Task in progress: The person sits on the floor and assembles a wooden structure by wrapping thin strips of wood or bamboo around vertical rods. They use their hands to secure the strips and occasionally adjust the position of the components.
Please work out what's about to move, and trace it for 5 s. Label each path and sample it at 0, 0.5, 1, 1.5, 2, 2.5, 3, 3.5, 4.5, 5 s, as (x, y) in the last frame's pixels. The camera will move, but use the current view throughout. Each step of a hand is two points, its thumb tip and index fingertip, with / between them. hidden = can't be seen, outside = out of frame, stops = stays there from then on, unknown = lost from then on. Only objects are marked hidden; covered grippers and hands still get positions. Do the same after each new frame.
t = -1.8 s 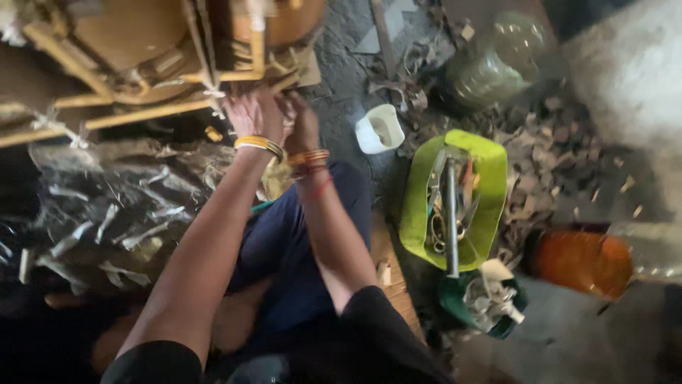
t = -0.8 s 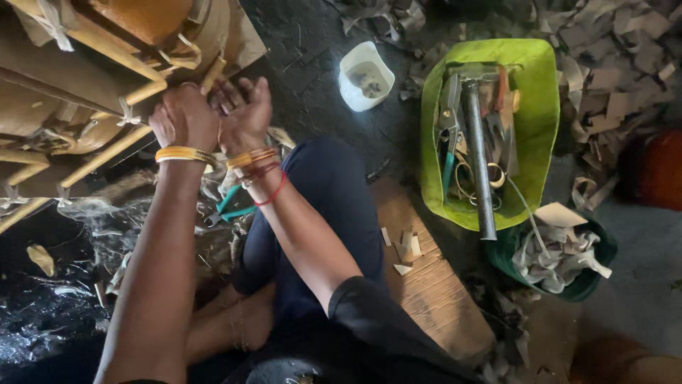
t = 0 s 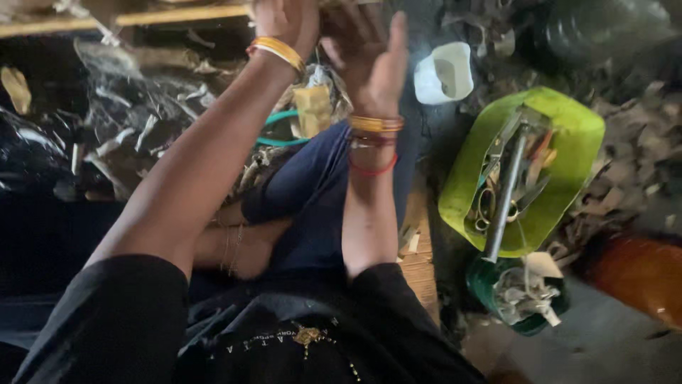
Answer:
small tan paper scrap: (312, 109) (310, 119) (257, 81) hidden hidden hidden (150, 198) stops
left hand: (304, 15)/(302, 11) (221, 128)/(227, 124) (194, 170)/(193, 154) outside outside outside outside outside unknown
right hand: (398, 25)/(357, 14) (305, 98)/(301, 90) (183, 122)/(185, 108) (89, 209)/(85, 192) (55, 267)/(44, 252) (45, 283)/(31, 270) (41, 276)/(25, 264) (45, 269)/(24, 257) unknown

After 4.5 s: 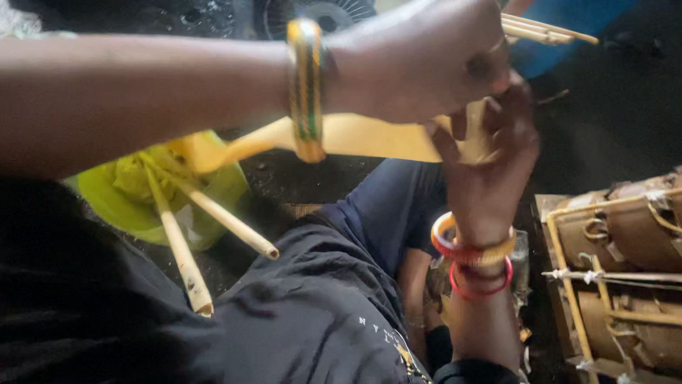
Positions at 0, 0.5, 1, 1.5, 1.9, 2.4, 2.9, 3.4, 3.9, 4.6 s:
long tan paper strip: (352, 135) (465, 171) (503, 375) outside outside (438, 348) (415, 295) (400, 312) stops
left hand: (483, 75)/(472, 81) (442, 197)/(441, 195) (456, 337)/(462, 346) outside outside outside (487, 362)/(515, 351) outside outside outside
right hand: (434, 124)/(483, 73) (627, 268)/(623, 259) outside outside outside outside outside outside outside outside

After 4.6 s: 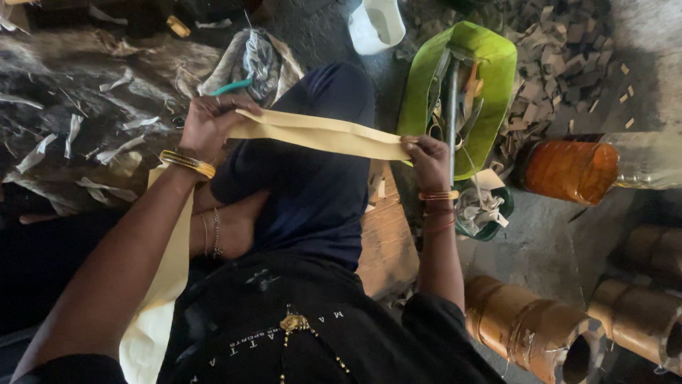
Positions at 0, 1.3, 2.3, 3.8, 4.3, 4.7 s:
short torn tan paper strip: (320, 133) (324, 142) (321, 147) (59, 138) outside outside
left hand: (248, 118)/(256, 114) (255, 123)/(257, 120) (255, 142)/(263, 138) outside outside outside
right hand: (409, 145)/(405, 141) (407, 156)/(407, 153) (412, 158)/(407, 159) (384, 8)/outside (349, 46)/outside (340, 43)/outside

